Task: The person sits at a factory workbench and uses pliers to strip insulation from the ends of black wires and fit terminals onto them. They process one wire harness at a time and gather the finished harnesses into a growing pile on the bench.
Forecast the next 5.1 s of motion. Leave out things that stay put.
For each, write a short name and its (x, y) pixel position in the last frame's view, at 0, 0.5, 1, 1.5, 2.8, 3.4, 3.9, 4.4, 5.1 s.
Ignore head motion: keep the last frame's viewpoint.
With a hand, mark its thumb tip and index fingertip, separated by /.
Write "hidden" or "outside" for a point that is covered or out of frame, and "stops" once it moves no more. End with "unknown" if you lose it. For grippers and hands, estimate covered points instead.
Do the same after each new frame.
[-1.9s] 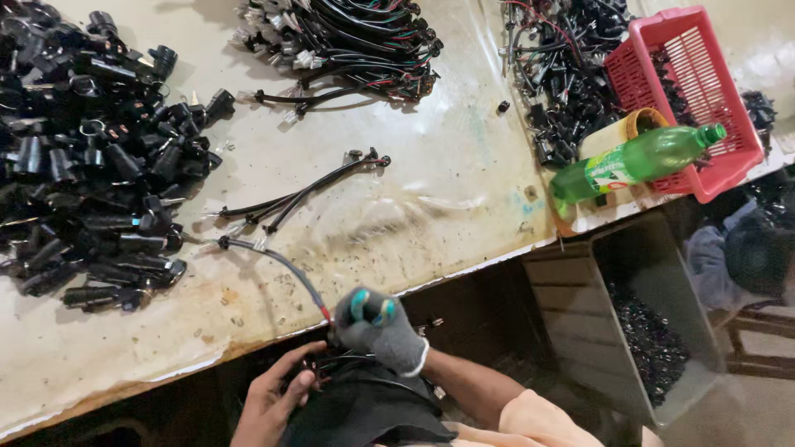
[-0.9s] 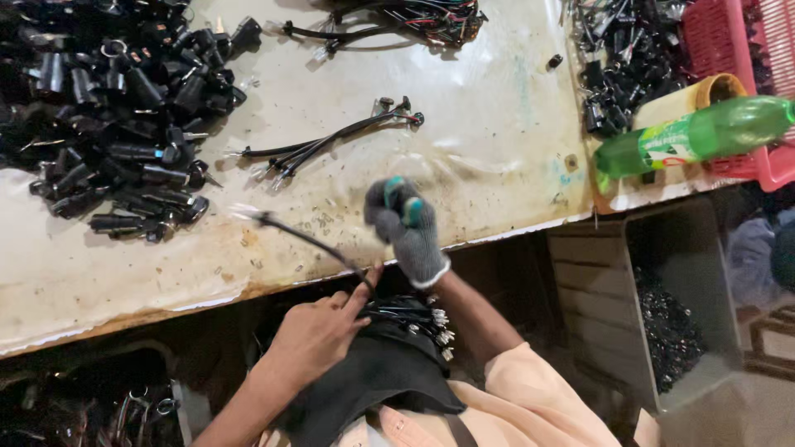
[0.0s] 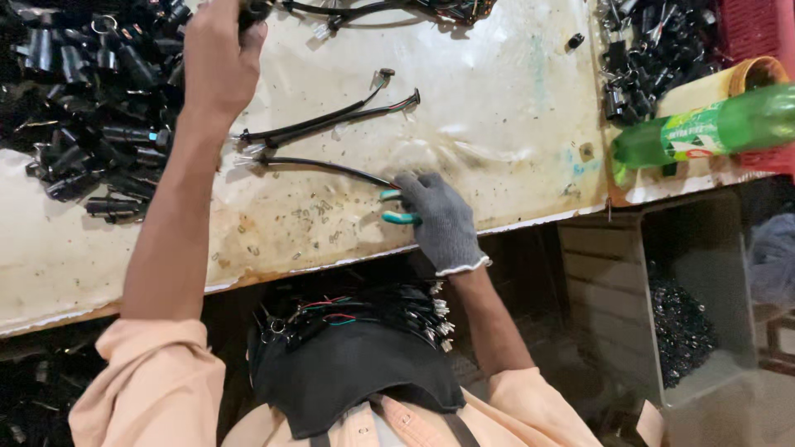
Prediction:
teal-handled pliers: (400, 206) (389, 207) (366, 287) (473, 248) (386, 259) (359, 328) (443, 251) (361, 67) (400, 207)
black wire harness: (325, 166) (320, 163) (306, 188) (279, 235) hidden hidden hidden hidden hidden
black wire harness: (342, 119) (342, 119) (342, 119) hidden (336, 160) (356, 190) (354, 192) hidden hidden
black wire harness: (317, 122) (317, 122) (317, 122) (317, 122) (317, 122) hidden hidden (286, 93) (326, 166)
black ignition lock with key: (303, 198) (334, 281) (335, 264) (335, 273) hidden hidden hidden hidden hidden
black ignition lock with key: hidden hidden hidden hidden (244, 41) (333, 278) (341, 288) hidden hidden
right hand: (419, 207)/(404, 180) (394, 207)/(399, 197) (367, 268)/(361, 246) (408, 249)/(415, 254) (391, 243)/(384, 239) (360, 297)/(353, 285) (402, 259)/(411, 256) (364, 65)/(365, 63) (405, 211)/(410, 197)

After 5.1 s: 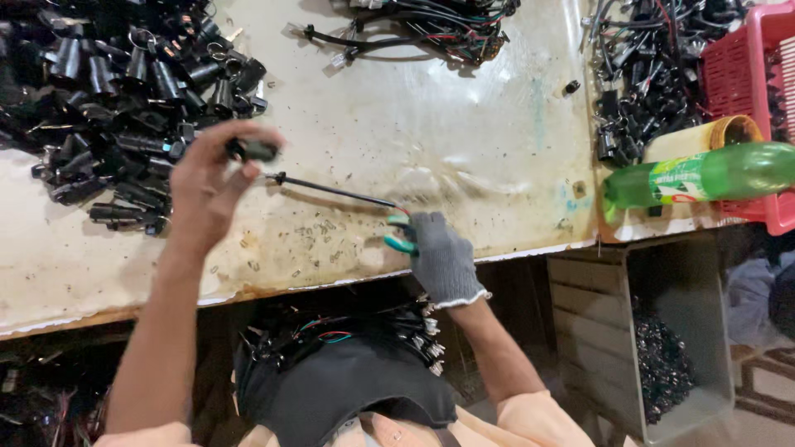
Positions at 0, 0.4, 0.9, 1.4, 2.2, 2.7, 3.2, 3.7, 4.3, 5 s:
teal-handled pliers: (402, 233) (396, 309) (468, 291) (490, 281) outside (359, 76) (388, 82) (326, 52) (381, 225) (351, 235)
black wire harness: (338, 191) (356, 201) (312, 249) (305, 250) hidden hidden hidden hidden hidden hidden
black ignition lock with key: (253, 150) (356, 284) (355, 305) (353, 310) hidden hidden hidden hidden hidden hidden
bundle of black wire harnesses: (422, 25) (422, 25) (422, 25) (422, 25) outside (377, 99) (339, 194) stops
black wire harness: hidden hidden hidden hidden hidden hidden hidden hidden (314, 170) (330, 164)
left hand: (267, 160)/(260, 131) (356, 288)/(366, 276) (367, 307)/(369, 288) (357, 311)/(376, 284) (310, 299)/(305, 272) (203, 170)/(146, 139) (192, 214)/(141, 189) (190, 213)/(138, 187) (197, 226)/(184, 212) (215, 244)/(189, 230)
right hand: (407, 237)/(413, 225) (386, 287)/(386, 275) (418, 285)/(434, 280) (447, 298)/(452, 296) outside (356, 75)/(371, 60) (361, 73)/(370, 64) (317, 54)/(336, 54) (387, 214)/(388, 203) (350, 241)/(371, 223)

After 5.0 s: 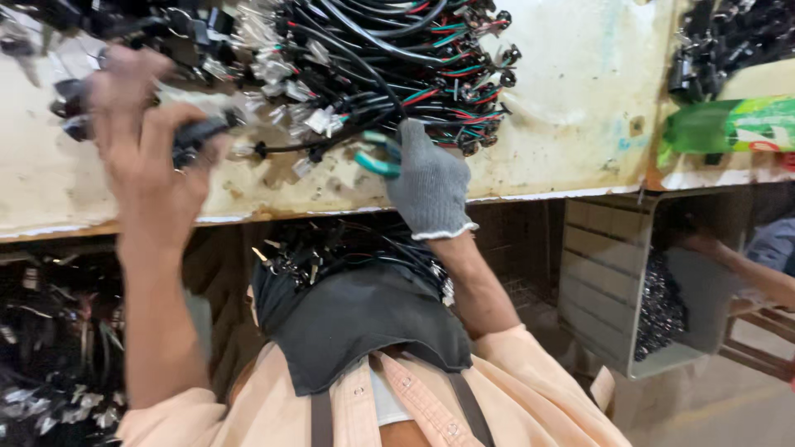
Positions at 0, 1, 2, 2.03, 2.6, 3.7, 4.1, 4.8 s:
teal-handled pliers: (380, 154) (505, 226) (425, 155) (422, 153) (403, 187) (476, 205) (459, 232) (426, 187)
black wire harness: (360, 65) (304, 152) hidden hidden hidden hidden hidden hidden
black ignition lock with key: (199, 134) (350, 242) hidden hidden hidden hidden hidden hidden
black wire harness: (311, 144) (311, 144) (341, 168) (340, 168) (329, 182) (320, 219) hidden hidden
black wire harness: hidden hidden hidden hidden (403, 147) (403, 147) (402, 134) (382, 131)
left hand: (230, 152)/(199, 132) (361, 254)/(358, 224) (151, 112)/(160, 66) (151, 105)/(164, 60) (339, 232)/(348, 195) (359, 278)/(379, 229) (222, 227)/(237, 200) (183, 183)/(149, 155)
right hand: (378, 161)/(404, 141) (398, 233)/(400, 236) (434, 146)/(430, 122) (434, 146)/(429, 119) (409, 187)/(421, 169) (422, 208)/(431, 186) (462, 204)/(458, 189) (423, 186)/(435, 165)

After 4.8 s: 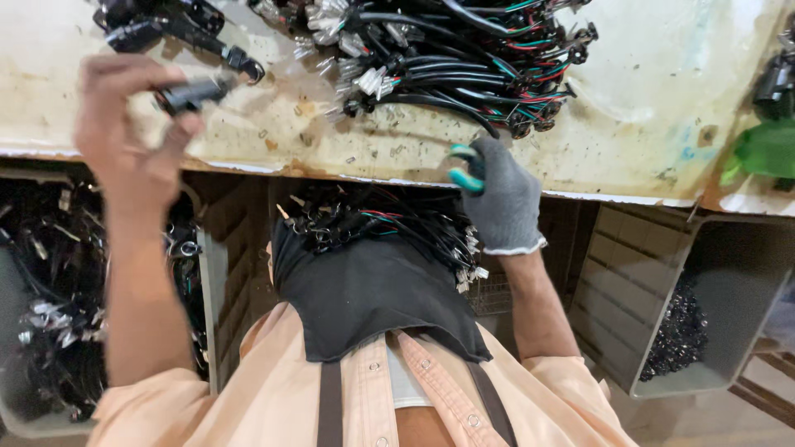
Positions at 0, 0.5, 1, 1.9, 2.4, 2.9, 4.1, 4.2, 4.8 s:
teal-handled pliers: (467, 168) (406, 270) (476, 196) (587, 218) (496, 108) (439, 164) (400, 241) (438, 200) (545, 189)
black wire harness: (429, 102) (392, 135) (396, 136) (411, 153) hidden hidden hidden hidden hidden
black ignition lock with key: (190, 94) (381, 214) (403, 219) (420, 241) hidden hidden hidden hidden hidden
black wire harness: hidden hidden hidden hidden hidden (374, 120) (319, 231) (310, 204) (327, 214)
black ignition lock with key: hidden hidden hidden hidden hidden hidden (356, 220) (363, 214) (370, 229)
left hand: (221, 125)/(191, 89) (390, 229)/(402, 196) (415, 235)/(416, 204) (435, 262)/(440, 219) (368, 243)/(400, 210) outside (376, 221)/(386, 209) (379, 220)/(386, 202) (395, 242)/(411, 206)
right hand: (463, 167)/(480, 146) (416, 241)/(417, 236) (429, 209)/(439, 198) (539, 232)/(545, 228) (512, 91)/(507, 74) (458, 175)/(458, 146) (390, 240)/(386, 216) (398, 223)/(390, 206) (475, 194)/(484, 176)

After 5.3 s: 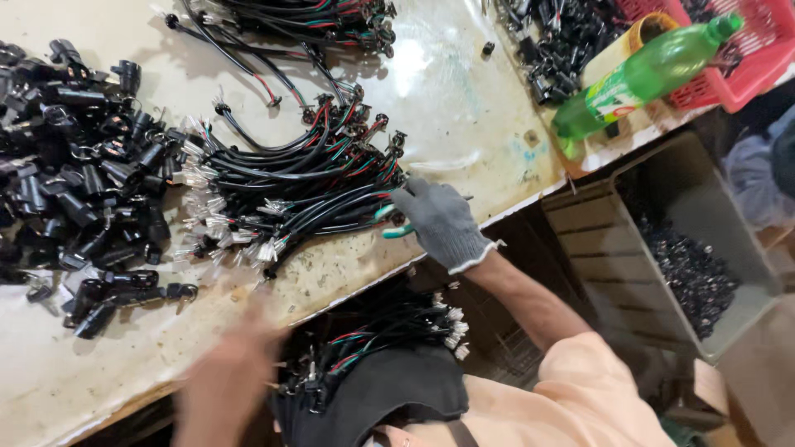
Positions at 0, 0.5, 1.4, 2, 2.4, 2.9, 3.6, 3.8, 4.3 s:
teal-handled pliers: (396, 221) (394, 283) (406, 239) (465, 270) (414, 225) (333, 183) (372, 279) (364, 268) (376, 253)
black wire harness: hidden (345, 232) (341, 246) (338, 255) (346, 263) (424, 319) hidden hidden hidden
black ignition lock with key: (147, 296) (172, 291) (330, 321) (349, 316) (346, 322) hidden hidden hidden hidden
black wire harness: hidden hidden hidden hidden hidden (301, 256) (321, 244) stops
black ignition lock with key: hidden hidden (116, 313) (116, 313) (116, 313) (116, 313) (120, 328) (211, 344) (333, 349)
left hand: (263, 356)/(243, 310) (164, 318)/(150, 295) (339, 326)/(343, 306) (363, 316)/(361, 300) (357, 323)/(353, 299) (354, 347)/(360, 305) (144, 343)/(113, 333) (253, 330)/(215, 319) (360, 349)/(360, 323)
right hand: (408, 214)/(390, 196) (400, 254)/(398, 245) (394, 251)/(398, 232) (405, 281)/(411, 275) (381, 264)/(390, 258) (322, 201)/(320, 190) (387, 263)/(374, 254) (380, 263)/(370, 247) (373, 255)/(371, 235)

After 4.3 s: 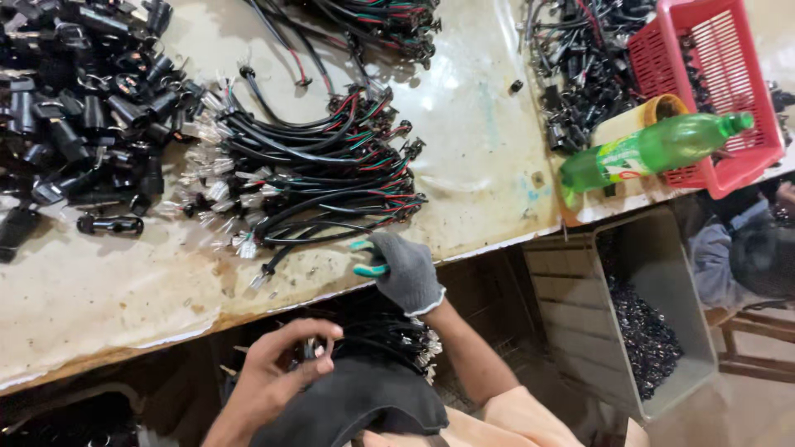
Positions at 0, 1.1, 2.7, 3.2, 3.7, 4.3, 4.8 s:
teal-handled pliers: (369, 258) (424, 290) (324, 226) (334, 230) (319, 247) (362, 249) (347, 327)
black wire harness: (317, 240) (304, 264) hidden hidden hidden hidden hidden
black ignition lock with key: (311, 349) (306, 331) hidden hidden hidden hidden hidden
pile of black ignition locks: (81, 106) (81, 106) hidden (102, 146) stops
left hand: (336, 354)/(340, 327) (321, 330)/(323, 313) unknown
right hand: (365, 260)/(369, 239) (368, 291)/(376, 297) (335, 227)/(324, 204) (338, 219)/(326, 202) (339, 250)/(332, 228) (379, 241)/(375, 225) (324, 324)/(325, 318)

